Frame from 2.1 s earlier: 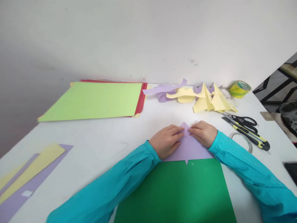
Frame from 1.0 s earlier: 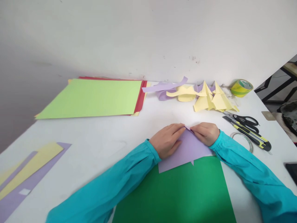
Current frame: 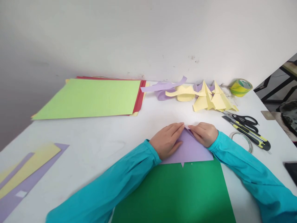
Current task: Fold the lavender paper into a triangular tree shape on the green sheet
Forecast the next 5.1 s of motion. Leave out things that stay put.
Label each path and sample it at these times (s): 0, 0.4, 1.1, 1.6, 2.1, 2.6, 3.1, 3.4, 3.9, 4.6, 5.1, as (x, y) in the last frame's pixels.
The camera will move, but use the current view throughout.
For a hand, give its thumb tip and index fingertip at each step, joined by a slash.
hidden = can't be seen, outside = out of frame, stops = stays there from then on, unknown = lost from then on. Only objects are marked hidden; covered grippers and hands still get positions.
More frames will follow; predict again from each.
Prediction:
left hand: (182, 141)/(186, 127) (182, 141)/(186, 125) (181, 142)/(187, 124) (181, 141)/(186, 122) (181, 141)/(186, 121) (181, 141)/(184, 122) (184, 141)/(185, 125) (185, 141)/(187, 125) (185, 143)/(190, 127) (187, 145)/(189, 128) (188, 145)/(190, 129)
right hand: (192, 130)/(187, 127) (194, 129)/(192, 132) (193, 131)/(190, 130) (191, 131)/(189, 130) (190, 132)/(189, 131) (190, 132)/(188, 131) (192, 133)/(188, 131) (193, 133)/(189, 132) (194, 134)/(188, 131) (201, 131)/(196, 132) (195, 133)/(188, 130)

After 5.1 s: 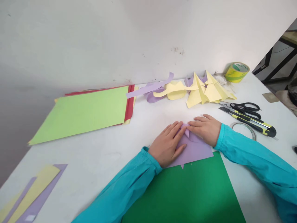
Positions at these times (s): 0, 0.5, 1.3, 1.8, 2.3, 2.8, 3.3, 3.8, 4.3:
right hand: (192, 130)/(185, 128) (193, 131)/(188, 130) (192, 131)/(186, 129) (193, 131)/(187, 129) (187, 128)/(180, 123) (190, 126)/(182, 125) (193, 127)/(187, 125) (197, 124)/(191, 123) (192, 128)/(185, 126)

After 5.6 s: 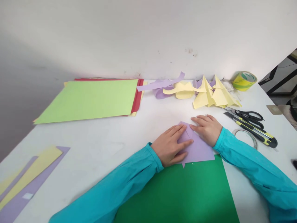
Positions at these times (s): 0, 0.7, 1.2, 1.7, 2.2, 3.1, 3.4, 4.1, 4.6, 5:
lavender folded paper: (192, 147) (191, 147) (192, 147) (181, 149) stops
left hand: (186, 152)/(192, 140) (186, 151)/(188, 132) (187, 153)/(192, 138) (173, 134)/(177, 129) (178, 135)/(183, 127) stops
right hand: (194, 130)/(189, 128) (193, 130)/(189, 128) (194, 129)/(189, 127) (188, 132)/(179, 129) (190, 133)/(181, 125) (184, 131)/(181, 121) (183, 129)/(181, 122) (183, 130)/(181, 121) stops

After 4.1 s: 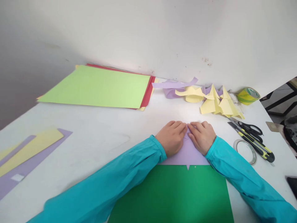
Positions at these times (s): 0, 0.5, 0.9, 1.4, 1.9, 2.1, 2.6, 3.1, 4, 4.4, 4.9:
right hand: (189, 133)/(187, 124) (188, 133)/(187, 125) (188, 134)/(187, 126) (189, 134)/(188, 128) (190, 132)/(187, 125) (191, 134)/(187, 129) (193, 134)/(188, 131) (196, 137)/(195, 143) (198, 145)/(198, 150) (199, 147)/(201, 152) (197, 136)/(192, 131)

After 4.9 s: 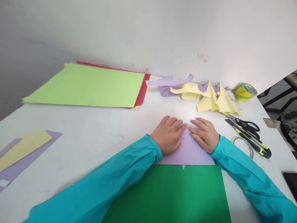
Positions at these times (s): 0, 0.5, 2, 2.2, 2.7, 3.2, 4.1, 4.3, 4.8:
left hand: (180, 137)/(187, 125) (180, 137)/(186, 125) (181, 131)/(185, 128) (182, 131)/(185, 128) (178, 128)/(182, 126) (174, 127)/(181, 127) (178, 126)/(186, 128) (177, 127)/(186, 128) (177, 128)/(184, 128)

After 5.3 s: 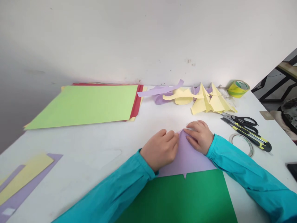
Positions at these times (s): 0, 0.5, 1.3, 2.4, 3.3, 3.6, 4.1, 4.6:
left hand: (178, 141)/(178, 140) (185, 160)/(185, 141) (187, 156)/(183, 138) (187, 156)/(182, 137) (188, 156)/(183, 137) (188, 157)/(183, 137) (188, 157)/(183, 138) (187, 160)/(182, 138)

